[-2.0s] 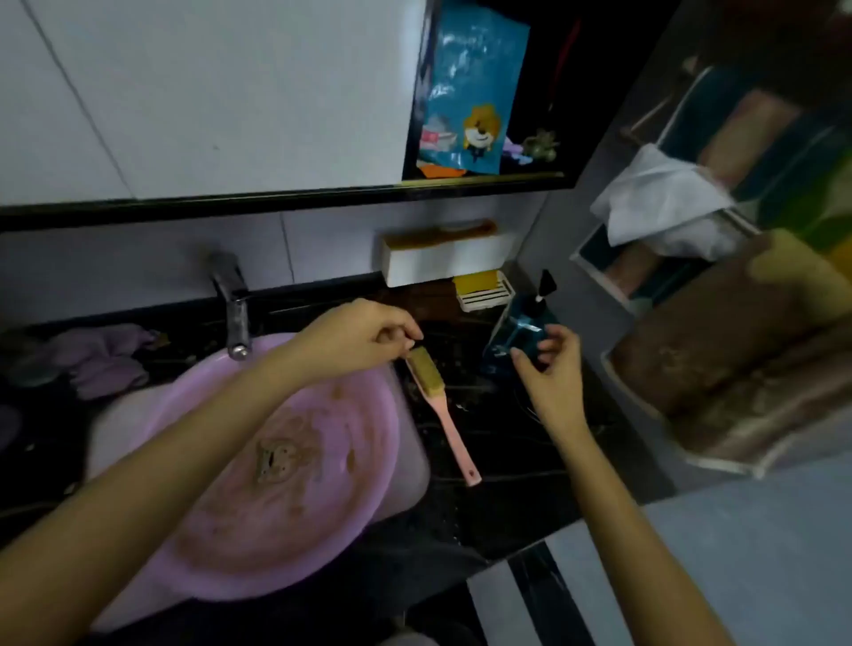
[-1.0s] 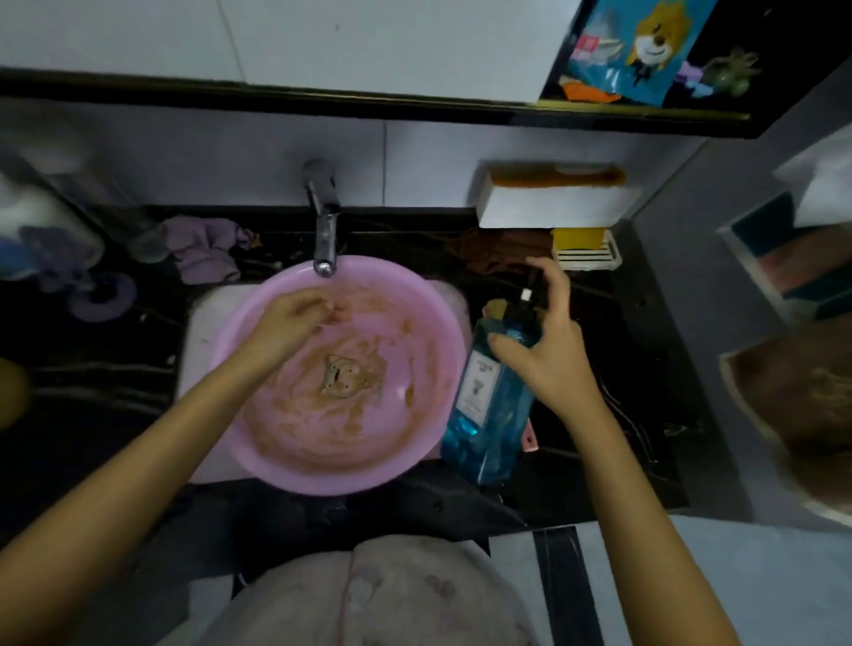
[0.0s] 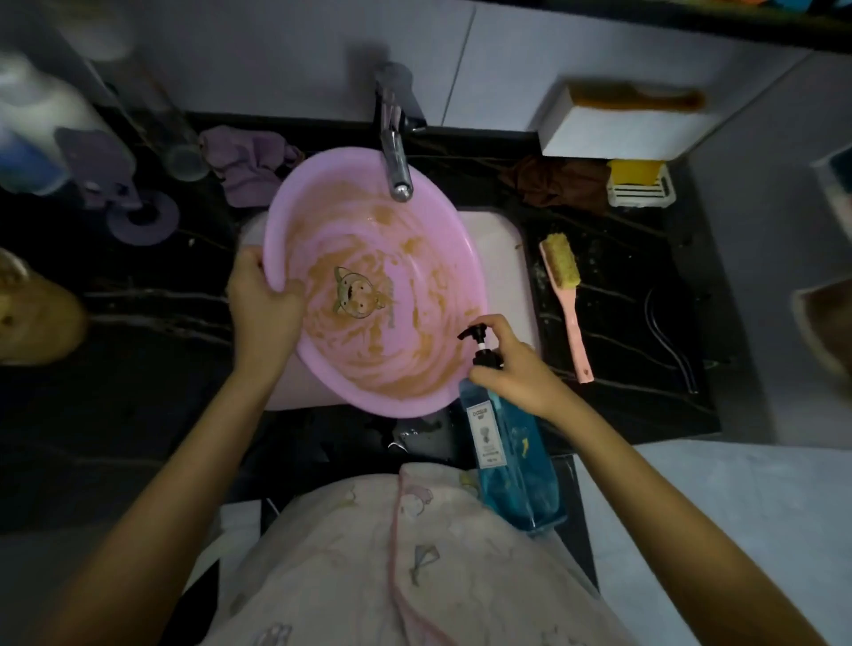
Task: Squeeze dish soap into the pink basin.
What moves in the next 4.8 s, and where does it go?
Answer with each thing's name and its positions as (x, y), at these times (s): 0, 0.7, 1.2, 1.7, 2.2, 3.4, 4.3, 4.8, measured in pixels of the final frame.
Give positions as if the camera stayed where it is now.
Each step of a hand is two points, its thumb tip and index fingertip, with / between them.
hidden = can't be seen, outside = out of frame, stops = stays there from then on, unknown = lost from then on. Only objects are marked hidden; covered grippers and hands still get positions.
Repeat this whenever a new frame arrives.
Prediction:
pink plastic basin: (375, 282) (371, 280) (370, 279) (370, 281) (371, 300) (388, 259) (412, 275) (415, 274)
blue soap pump bottle: (507, 442) (505, 432) (502, 417) (514, 408) (523, 400) (655, 270) (546, 391) (534, 394)
left hand: (293, 285)/(283, 255) (293, 277)/(278, 253) (292, 274)/(276, 249) (291, 275)/(277, 252) (288, 302)/(231, 267) (281, 255)/(298, 289) (294, 255)/(329, 260) (297, 248)/(333, 254)
right hand: (471, 372)/(466, 332) (468, 347)/(465, 336) (471, 331)/(462, 325) (497, 318)/(490, 311) (512, 310)/(514, 292) (749, 213)/outside (554, 285)/(556, 251) (546, 280)/(539, 274)

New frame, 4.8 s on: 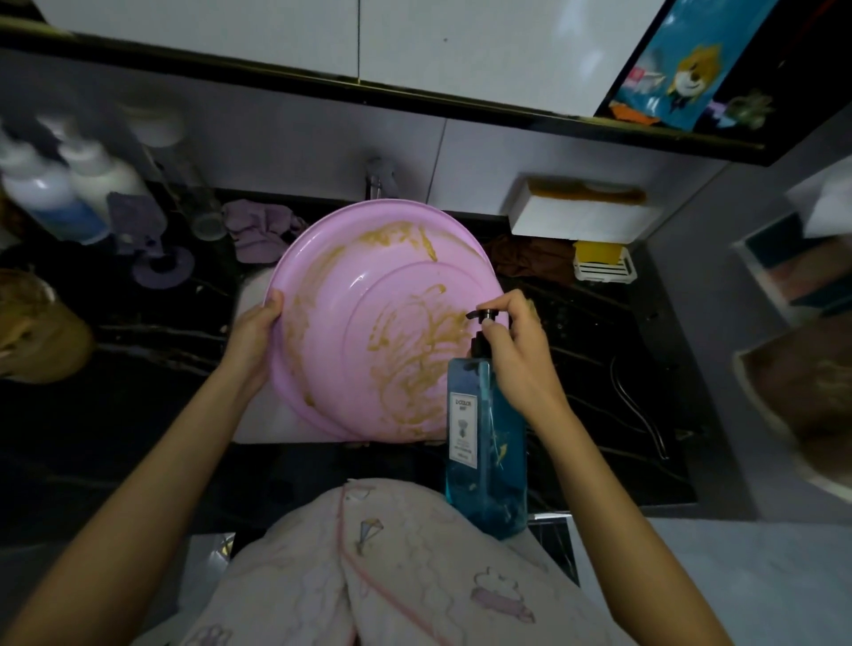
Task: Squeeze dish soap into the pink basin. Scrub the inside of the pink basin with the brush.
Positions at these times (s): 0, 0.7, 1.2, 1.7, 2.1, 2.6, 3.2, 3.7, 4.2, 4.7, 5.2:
pink plastic basin: (386, 321) (390, 323) (366, 307) (370, 288) (422, 332) (356, 349) (340, 342) (344, 327) (346, 325) (353, 327) (345, 324)
blue soap pump bottle: (486, 434) (524, 411) (611, 316) (604, 303) (616, 310) stops
pink scrub brush: (523, 346) (523, 346) (523, 346) (523, 346) (542, 371) (520, 360) (451, 376) (428, 336) (431, 375) (429, 361) (424, 338)
left hand: (283, 291)/(312, 295) (286, 292)/(313, 297) (254, 297)/(274, 308) (264, 284)/(286, 292) (394, 385)/(366, 362) (301, 402)/(321, 384) (273, 342)/(249, 321) (256, 321)/(249, 291) (257, 319)/(255, 286) (260, 324)/(258, 286) (251, 326)/(249, 282)
right hand: (487, 321)/(481, 316) (555, 311)/(562, 283) (685, 270)/(704, 249) (652, 274)/(699, 258) (537, 372)/(550, 345) (528, 383)/(524, 364) (469, 385)/(445, 361) (429, 339)/(420, 329) (426, 371)/(429, 376) (426, 362)/(438, 374) (428, 338)/(419, 329)

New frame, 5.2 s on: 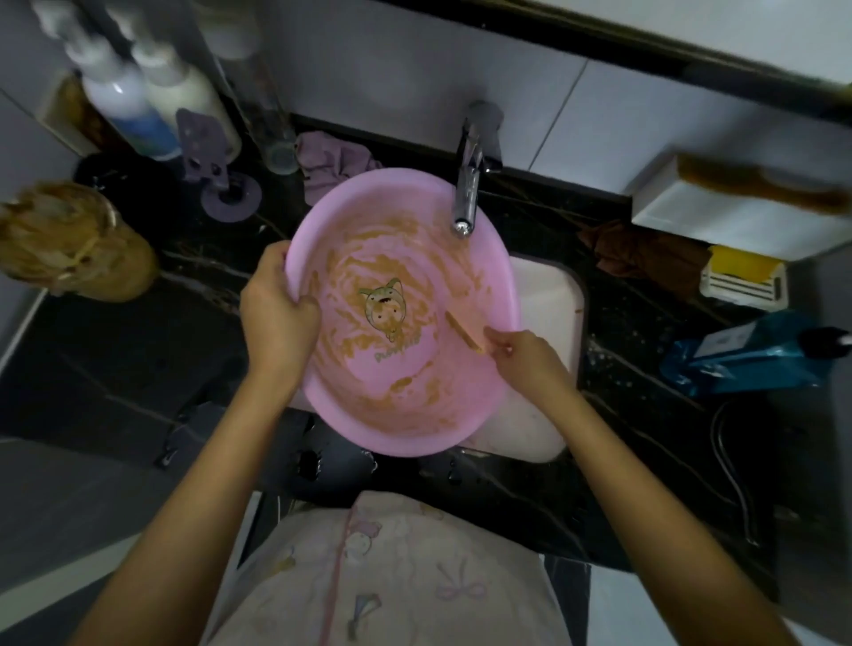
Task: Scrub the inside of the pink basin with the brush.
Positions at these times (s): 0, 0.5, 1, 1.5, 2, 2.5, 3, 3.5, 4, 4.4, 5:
pink scrub brush: (490, 341) (474, 383) (462, 392) (490, 363) (512, 365) (525, 353) (491, 409) (507, 398) (504, 342) (437, 417) (472, 375)
left hand: (299, 297)/(304, 246) (302, 303)/(304, 253) (295, 310)/(296, 262) (299, 315)/(301, 267) (305, 305)/(313, 251) (298, 294)/(309, 237) (300, 288)/(312, 230) (301, 282)/(316, 224) (300, 279)/(316, 223) (294, 291)/(305, 243) (284, 312)/(292, 257)
right hand: (495, 338)/(486, 322) (477, 378)/(482, 382) (467, 385)/(477, 399) (497, 368)/(498, 371) (508, 356)/(524, 363) (537, 360)/(520, 340) (508, 421)/(486, 399) (517, 407)/(501, 380) (513, 354)/(503, 320) (437, 411)/(448, 427) (483, 384)/(473, 370)

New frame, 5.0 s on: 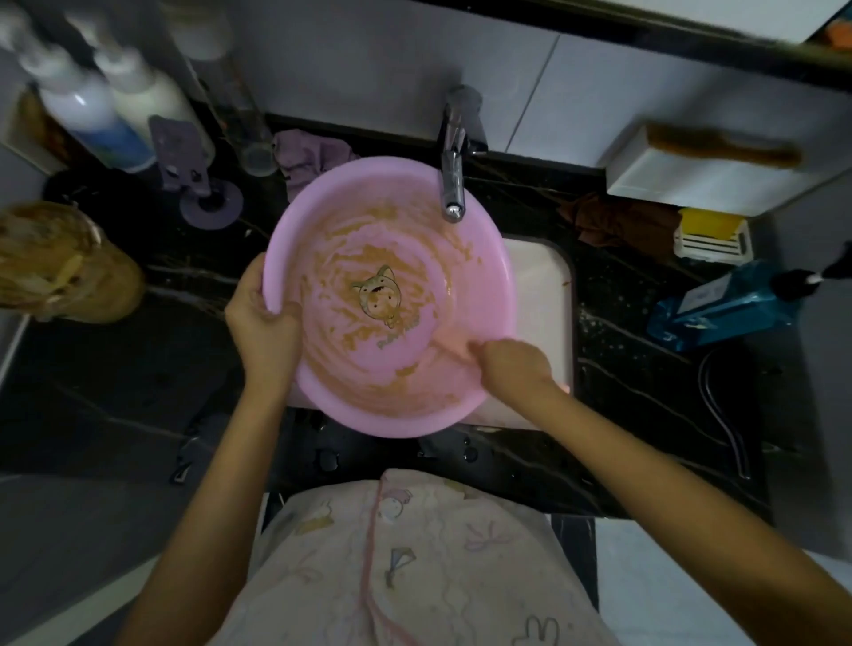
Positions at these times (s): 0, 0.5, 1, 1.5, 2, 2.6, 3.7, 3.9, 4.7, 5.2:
pink scrub brush: (475, 353) (479, 338) (422, 392) (439, 400) (505, 360) (423, 406) (515, 362) (518, 377) (441, 427) (441, 419)
left hand: (290, 310)/(291, 254) (296, 329)/(284, 273) (295, 336)/(287, 278) (296, 340)/(282, 285) (298, 344)/(284, 293) (299, 340)/(287, 289) (303, 330)/(300, 282) (305, 328)/(298, 279) (304, 330)/(297, 286) (302, 330)/(296, 290)
right hand: (487, 360)/(475, 349) (491, 348)/(485, 348) (425, 392)/(419, 391) (455, 404)/(434, 396) (506, 360)/(508, 365) (429, 413)/(412, 408) (522, 362)/(516, 357) (528, 384)/(505, 367) (447, 441)/(429, 410) (452, 433)/(438, 418)

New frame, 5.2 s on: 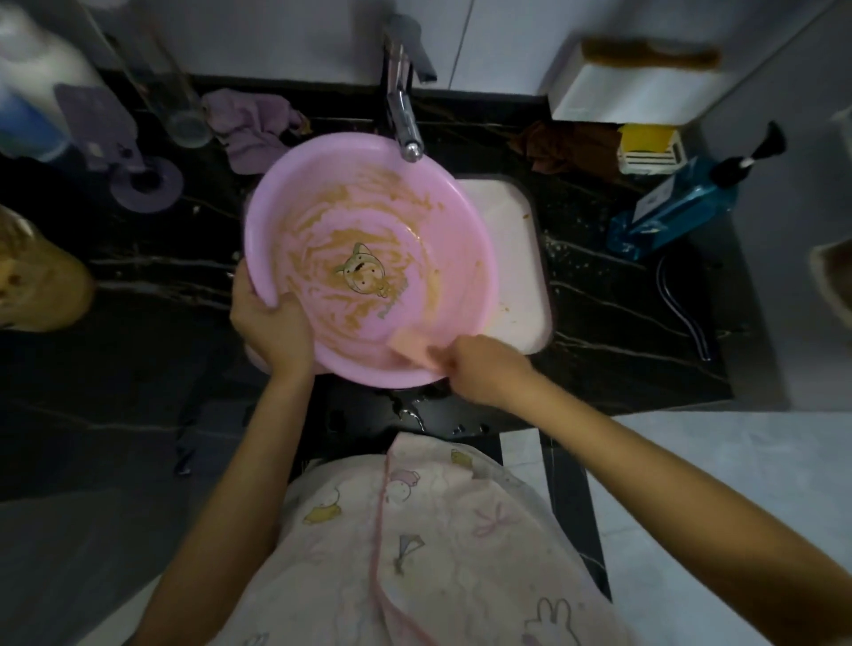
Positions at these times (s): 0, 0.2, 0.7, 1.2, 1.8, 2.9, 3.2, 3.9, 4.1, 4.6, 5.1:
pink plastic basin: (370, 260) (365, 259) (366, 261) (371, 252) (374, 253) (377, 252) (383, 250) (355, 253) (354, 254) (356, 242) (354, 244)
pink scrub brush: (437, 357) (415, 365) (396, 352) (497, 227) (482, 263) (458, 245) (451, 196) (432, 193) (441, 267) (430, 175) (448, 234)
left hand: (282, 293)/(267, 253) (273, 296)/(260, 261) (276, 292)/(260, 252) (281, 279)/(272, 229) (280, 271)/(278, 222) (267, 226)/(276, 180) (274, 213)/(281, 167) (284, 141)/(290, 109) (289, 138)/(291, 106) (297, 124)/(298, 87) (292, 124)/(292, 82)
right hand: (450, 366)/(433, 358) (429, 365)/(411, 357) (402, 346)/(400, 357) (512, 236)/(487, 218) (482, 265)/(485, 268) (465, 243)/(462, 240) (454, 204)/(446, 193) (438, 197)/(420, 181) (425, 270)/(440, 277) (436, 191)/(416, 159) (447, 250)/(458, 236)

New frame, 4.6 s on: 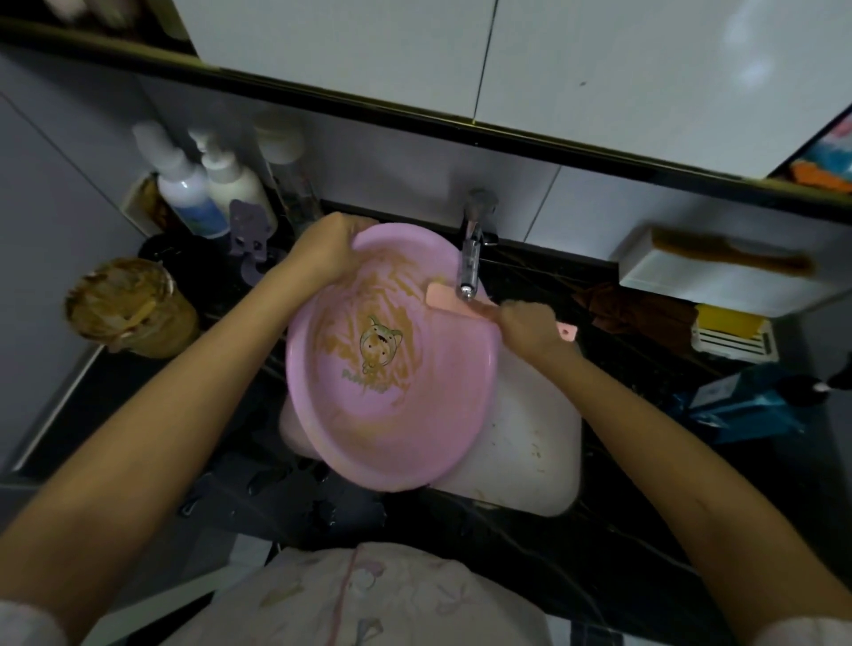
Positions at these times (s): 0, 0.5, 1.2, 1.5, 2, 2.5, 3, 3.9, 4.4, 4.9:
pink scrub brush: (485, 310) (490, 365) (484, 386) (484, 383) (485, 405) (489, 416) (490, 437) (494, 447) (419, 476) (339, 458)
left hand: (372, 258)/(383, 232) (369, 257)/(380, 227) (348, 260)/(369, 232) (352, 262)/(370, 233) (332, 267)/(350, 232) (327, 285)/(342, 246) (322, 289)/(335, 255) (309, 321)/(328, 286) (311, 324)/(329, 287) (307, 331)/(329, 288)
right hand: (486, 325)/(476, 294) (483, 380)/(500, 369) (472, 386)/(484, 380) (482, 386)/(487, 381) (499, 402)/(472, 385) (513, 431)/(481, 399) (503, 455)/(483, 419) (507, 470)/(488, 431) (436, 472)/(422, 465) (350, 460)/(338, 432)

